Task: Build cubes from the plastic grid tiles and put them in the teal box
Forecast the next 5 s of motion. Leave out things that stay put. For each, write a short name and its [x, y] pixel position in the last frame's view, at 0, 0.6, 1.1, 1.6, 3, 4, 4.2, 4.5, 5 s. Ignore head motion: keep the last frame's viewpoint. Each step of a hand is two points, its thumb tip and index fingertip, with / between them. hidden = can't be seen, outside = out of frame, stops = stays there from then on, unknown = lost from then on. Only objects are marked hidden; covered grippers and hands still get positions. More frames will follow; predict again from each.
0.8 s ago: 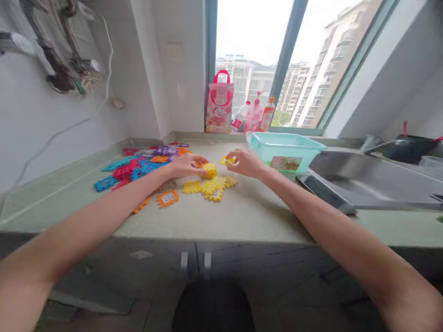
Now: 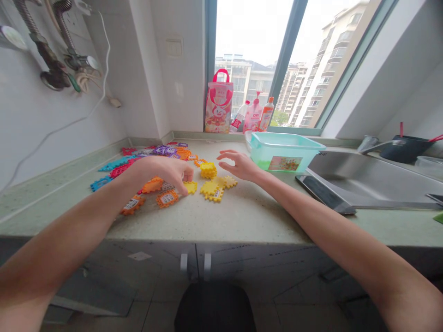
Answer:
stack of yellow grid tiles: [208, 171] [208, 171] [209, 172] [211, 173] [215, 171] [219, 173] [220, 172] [223, 169] [284, 123]
yellow grid tile: [190, 187] [208, 160] hidden hidden hidden hidden hidden hidden hidden
left hand: [183, 194]/[187, 185] [208, 166]/[207, 158] [207, 177]/[208, 168] [206, 178]/[208, 168] [209, 181]/[213, 162] [212, 169]/[207, 169] [206, 166]/[201, 167] stops
right hand: [219, 164]/[216, 161] [216, 165]/[212, 163] [231, 185]/[222, 180] [234, 183]/[229, 177] [215, 178]/[212, 165] [216, 178]/[208, 172] [216, 178]/[210, 172] [219, 174]/[213, 168] [278, 125]/[282, 117]

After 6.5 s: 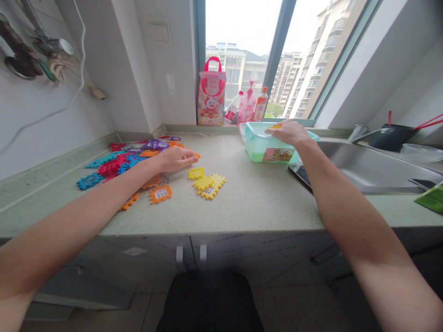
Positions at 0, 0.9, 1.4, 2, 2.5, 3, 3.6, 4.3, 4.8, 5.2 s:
yellow grid tile: [196, 172] [196, 172] [200, 170] [205, 176] [203, 164] [202, 164] [199, 163] hidden hidden hidden
bunch of yellow grid tiles: [209, 185] [209, 185] [209, 185] [211, 181] [218, 169] [216, 170] [209, 170] stops
left hand: [198, 161]/[193, 165] [194, 174]/[195, 170] [195, 177]/[200, 169] [199, 184]/[205, 174] [201, 171]/[199, 162] [202, 170]/[199, 163] [201, 169]/[197, 162] [209, 173]/[206, 165] [199, 149]/[197, 159] [198, 147]/[196, 158]
right hand: [265, 132]/[271, 132] [250, 127]/[243, 122] [226, 186]/[209, 177] [222, 185]/[214, 175] [229, 172]/[223, 164] [226, 174]/[220, 166] [212, 177]/[209, 167] [216, 159]/[218, 160] [214, 181]/[206, 164] [213, 177]/[207, 166]

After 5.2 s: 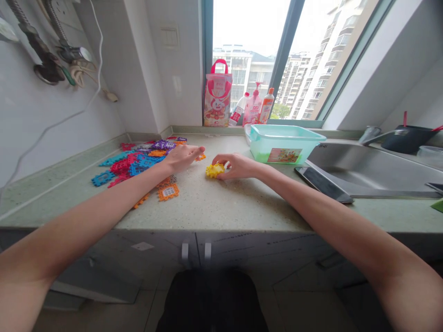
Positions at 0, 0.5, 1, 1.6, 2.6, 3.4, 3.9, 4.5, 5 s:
bunch of yellow grid tiles: [215, 171] [270, 119] [290, 125] hidden hidden hidden hidden hidden hidden
orange tile with white label: [167, 192] [167, 192] [167, 192] [167, 192] [198, 192] [201, 184] [206, 182] stops
solid orange grid tile: hidden hidden hidden [160, 179] [160, 184] [207, 170] [207, 170] hidden hidden
solid orange grid tile: [141, 201] [141, 201] [141, 201] [141, 201] hidden hidden [159, 173] [173, 176] [186, 178]
grey grid tile: hidden hidden hidden hidden hidden [172, 185] hidden hidden [141, 186]
right hand: [219, 177]/[212, 166] [267, 128]/[270, 119] [275, 131]/[284, 128] [224, 163]/[214, 156] [205, 189]/[195, 171] [203, 187]/[194, 174] [200, 191]/[194, 167] [202, 190]/[194, 166] [204, 192]/[193, 176]

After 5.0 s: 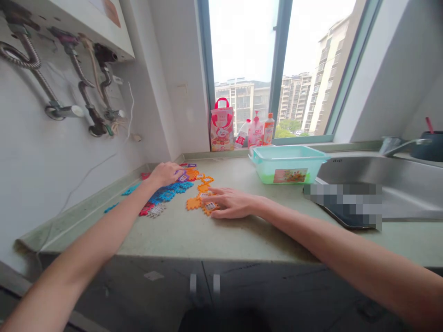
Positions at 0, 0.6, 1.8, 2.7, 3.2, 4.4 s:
bunch of orange grid tiles: [192, 172] [192, 172] [192, 172] [192, 172] [192, 172] [184, 184]
purple tile with white label: hidden [183, 182] [182, 197] stops
left hand: [183, 169]/[184, 169] [184, 191]/[188, 181] [187, 177]/[191, 175] [176, 180]/[179, 176] [175, 183]/[184, 175] [181, 189]/[177, 186]

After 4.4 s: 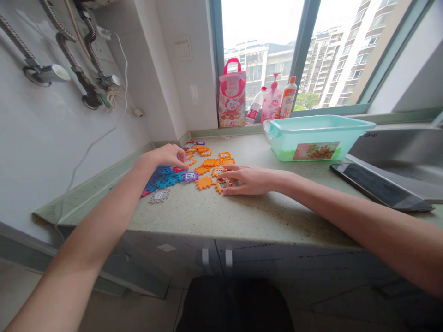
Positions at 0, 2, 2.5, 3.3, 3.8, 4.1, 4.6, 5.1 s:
orange tile with white label: [224, 185] [230, 180] [228, 182] [228, 182] [228, 182] [228, 182] [236, 181] [243, 177]
solid orange grid tile: [204, 184] [204, 184] [204, 184] [204, 184] [204, 184] [211, 188] [218, 186] [218, 186]
orange square frame tile: [224, 155] [224, 155] [224, 155] [224, 155] [224, 155] [231, 167] [235, 166] [236, 169]
bunch of orange grid tiles: [190, 160] [212, 164] [201, 168] [201, 168] [201, 167] [200, 166] [200, 165] [196, 171]
left hand: [187, 168]/[183, 165] [212, 154]/[217, 151] [199, 156]/[208, 149] [184, 170]/[187, 159] [213, 166]/[203, 168] [218, 196]/[207, 187] [196, 173]/[203, 166] [188, 175]/[194, 168]
right hand: [222, 195]/[214, 180] [232, 179]/[225, 156] [231, 175]/[227, 159] [241, 161]/[239, 158] [244, 161]/[240, 155] [241, 175]/[236, 169] [241, 181]/[234, 175] [244, 182]/[238, 178]

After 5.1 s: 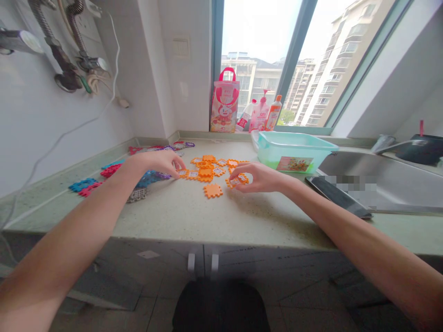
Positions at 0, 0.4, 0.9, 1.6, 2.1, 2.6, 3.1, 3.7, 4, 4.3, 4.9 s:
orange tile with white label: [234, 183] [215, 190] [215, 192] [214, 200] [216, 201] [218, 206] [235, 176] [240, 179] [238, 176] hidden hidden
solid orange grid tile: [213, 191] [213, 191] [211, 194] [211, 203] [213, 204] [214, 209] [234, 179] [239, 183] [238, 187] stops
bunch of orange grid tiles: [185, 173] [193, 175] [200, 175] [204, 165] [209, 167] [208, 180] [213, 183] [215, 186] [216, 186] [222, 190] [221, 190]
left hand: [177, 177]/[183, 170] [179, 177]/[189, 170] [197, 183]/[201, 175] [206, 174]/[213, 163] [211, 174]/[215, 164] [205, 186]/[212, 177] [208, 190]/[218, 180] [216, 196]/[218, 184] [217, 199]/[218, 186] [224, 200]/[223, 184] [217, 177]/[214, 175]
right hand: [235, 188]/[229, 184] [219, 196]/[216, 194] [220, 198]/[216, 194] [218, 208]/[214, 204] [220, 209]/[212, 205] [220, 215]/[214, 212] [237, 184]/[229, 178] [241, 186]/[233, 177] [240, 184]/[231, 175] [238, 172]/[237, 167] [242, 175]/[240, 168]

